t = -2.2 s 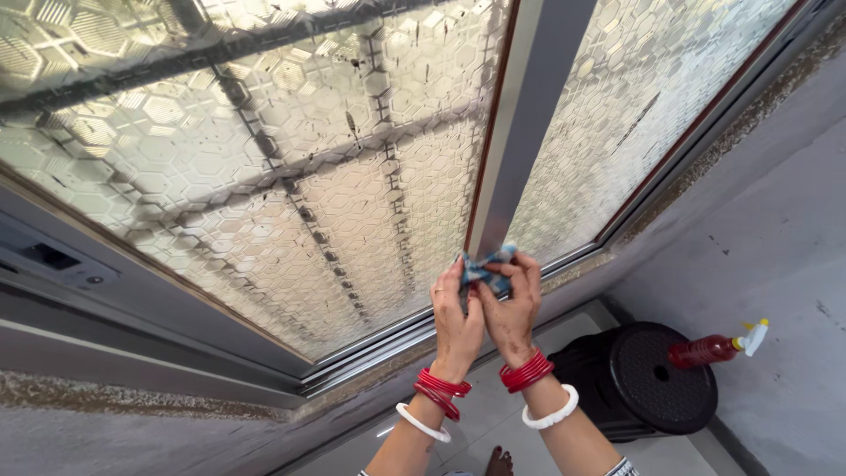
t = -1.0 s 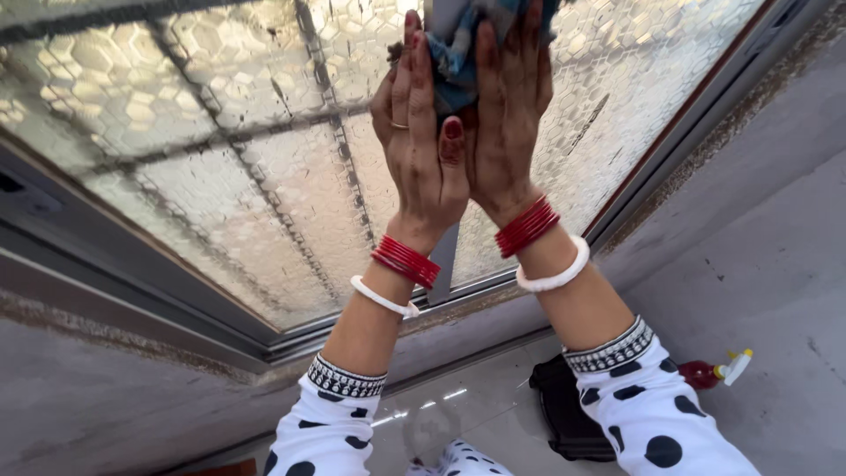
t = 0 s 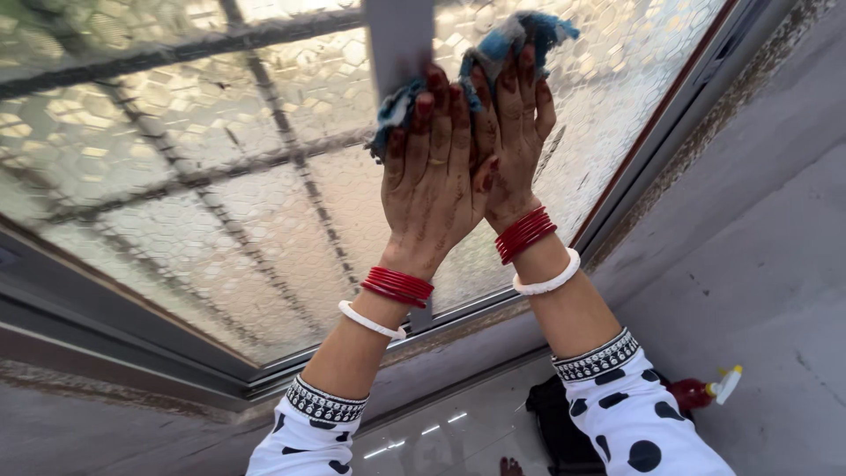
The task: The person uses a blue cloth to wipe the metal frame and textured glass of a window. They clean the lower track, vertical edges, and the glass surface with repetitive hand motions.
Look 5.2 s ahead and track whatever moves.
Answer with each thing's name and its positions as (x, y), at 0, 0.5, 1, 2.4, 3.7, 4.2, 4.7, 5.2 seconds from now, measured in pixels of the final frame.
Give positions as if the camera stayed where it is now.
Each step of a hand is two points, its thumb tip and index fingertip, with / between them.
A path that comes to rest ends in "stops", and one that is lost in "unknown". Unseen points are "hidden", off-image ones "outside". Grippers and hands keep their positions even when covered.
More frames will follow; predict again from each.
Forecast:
blue patterned cloth: (473, 75) (593, 9) (620, 61) (482, 199) outside outside outside outside
left hand: (497, 148)/(457, 85) (618, 77)/(588, 4) (622, 118)/(605, 61) (485, 238)/(472, 196) (624, 66)/(638, 8) (645, 44)/outside outside outside
right hand: (465, 113)/(478, 62) (587, 49)/outside (598, 93)/(636, 48) (468, 227)/(484, 191) (648, 31)/outside (665, 23)/outside outside outside

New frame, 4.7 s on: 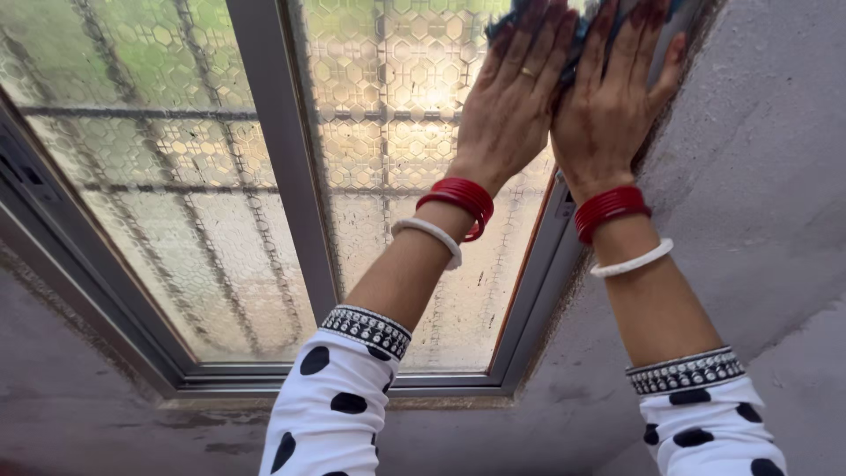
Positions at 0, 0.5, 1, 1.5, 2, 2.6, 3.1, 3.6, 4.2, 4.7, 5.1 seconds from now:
blue patterned cloth: (578, 26) (578, 64) (584, 73) (595, 31) (596, 38) (597, 45) (578, 152) (592, 68) (536, 240) (525, 306) (530, 284)
left hand: (550, 84)/(566, 19) (536, 125)/(560, 67) (543, 126)/(571, 75) (571, 81)/(586, 21) (578, 57)/outside (586, 53)/outside (552, 182)/(566, 135) (592, 69)/(604, 10) (516, 269)/(532, 231) (496, 321)/(522, 290) (502, 308)/(524, 278)
right hand: (587, 66)/(612, 4) (556, 108)/(597, 59) (573, 120)/(607, 69) (605, 71)/(630, 10) (604, 55)/(624, 8) (618, 53)/outside (569, 196)/(593, 137) (606, 68)/(645, 10) (523, 271)/(554, 232) (515, 335)/(545, 299) (516, 314)/(547, 282)

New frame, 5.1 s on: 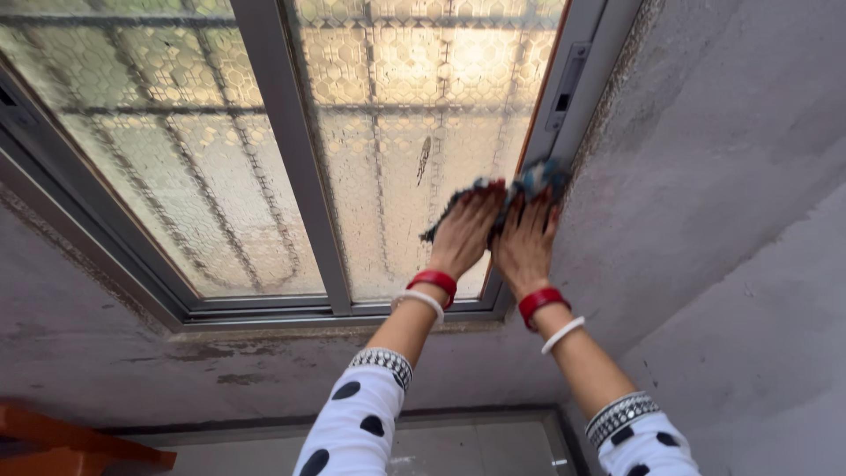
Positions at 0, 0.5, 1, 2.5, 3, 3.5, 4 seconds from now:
blue patterned cloth: (506, 198) (484, 223) (479, 210) (406, 143) (368, 119) (368, 207) (441, 144)
left hand: (479, 225)/(500, 193) (469, 231)/(486, 208) (466, 225)/(485, 198) (399, 136)/(394, 99) (348, 104)/(348, 67) (361, 201)/(353, 171) (431, 140)/(435, 103)
right hand: (494, 230)/(522, 194) (474, 244)/(492, 209) (470, 232)/(486, 201) (403, 134)/(403, 97) (367, 101)/(360, 61) (366, 198)/(354, 168) (442, 138)/(449, 105)

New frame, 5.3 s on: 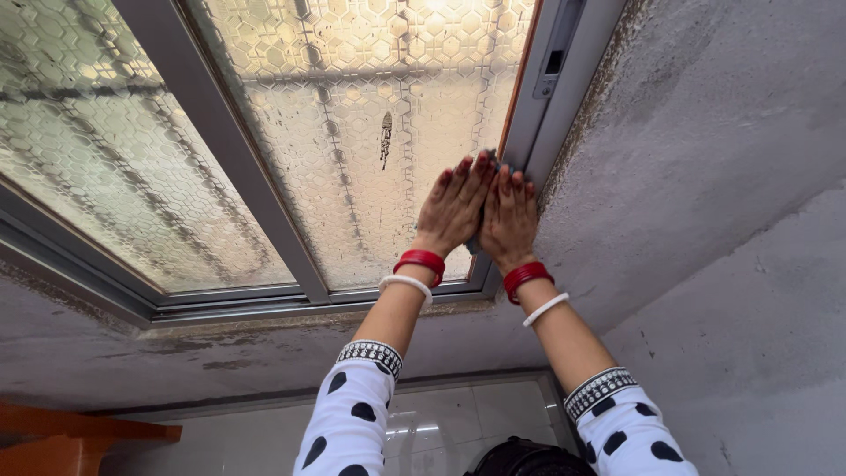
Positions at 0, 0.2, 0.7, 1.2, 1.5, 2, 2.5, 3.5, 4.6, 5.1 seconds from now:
blue patterned cloth: (484, 192) (479, 221) (510, 181) (495, 236) (475, 273) (445, 295) (345, 308) (410, 258) (310, 149) (259, 70)
left hand: (478, 193)/(490, 161) (468, 223)/(482, 195) (480, 175)/(508, 145) (468, 237)/(493, 214) (446, 281)/(469, 258) (408, 305)/(429, 280) (339, 334)/(333, 299) (435, 282)/(411, 250) (314, 184)/(291, 143) (262, 107)/(223, 60)
right hand: (491, 200)/(494, 173) (481, 232)/(485, 206) (520, 183)/(522, 162) (487, 242)/(495, 226) (469, 294)/(473, 267) (426, 306)/(439, 278) (341, 314)/(345, 291) (424, 262)/(409, 245) (313, 160)/(289, 138) (267, 91)/(239, 48)

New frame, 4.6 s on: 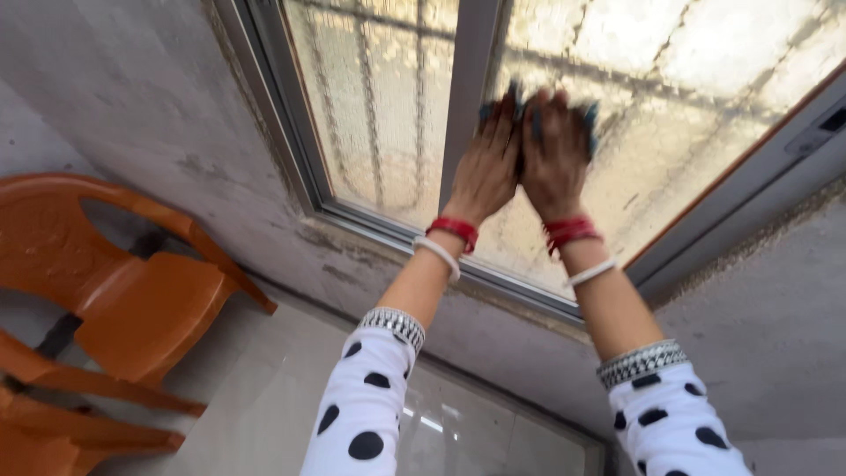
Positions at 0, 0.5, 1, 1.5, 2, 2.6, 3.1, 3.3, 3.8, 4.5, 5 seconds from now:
blue patterned cloth: (531, 122) (537, 36) (503, 82) outside (621, 3) (636, 117) (583, 181) (556, 220) (584, 230) (669, 219) (702, 219)
left hand: (512, 155)/(516, 111) (514, 70)/(514, 18) (496, 114)/(482, 62) (528, 39)/outside (588, 57)/outside (602, 146)/(613, 94) (551, 200)/(560, 163) (535, 229)/(545, 199) (558, 239)/(566, 204) (617, 232)/(653, 212) (660, 225)/(693, 202)
right hand: (530, 132)/(525, 104) (533, 57)/(540, 11) (488, 108)/(499, 71) (543, 13)/outside (609, 26)/outside (630, 121)/(654, 75) (568, 192)/(586, 157) (539, 234)/(556, 206) (567, 240)/(593, 219) (634, 240)/(672, 223) (678, 241)/(700, 217)

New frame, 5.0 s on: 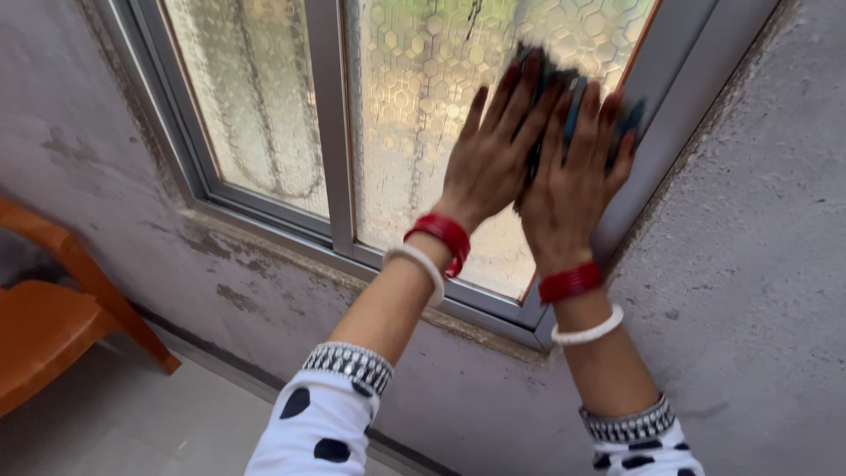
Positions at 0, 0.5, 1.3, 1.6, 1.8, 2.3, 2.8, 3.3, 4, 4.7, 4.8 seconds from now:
blue patterned cloth: (566, 116) (535, 196) (424, 114) (470, 109) (551, 51) (679, 31) (649, 80) (628, 77) (540, 265) (507, 279) (505, 245)
left hand: (531, 140)/(550, 92) (508, 210)/(524, 169) (415, 139)/(402, 92) (470, 132)/(453, 75) (541, 92)/(530, 28) (653, 19)/outside (627, 85)/(664, 24) (617, 89)/(639, 24) (513, 276)/(535, 247) (488, 289)/(502, 257) (485, 256)/(494, 221)
right hand: (549, 152)/(559, 106) (518, 223)/(535, 180) (423, 145)/(419, 99) (478, 130)/(471, 85) (549, 93)/(557, 41) (676, 39)/outside (632, 122)/(675, 51) (640, 104)/(660, 40) (504, 289)/(538, 269) (479, 302)/(506, 274) (480, 269)/(502, 235)

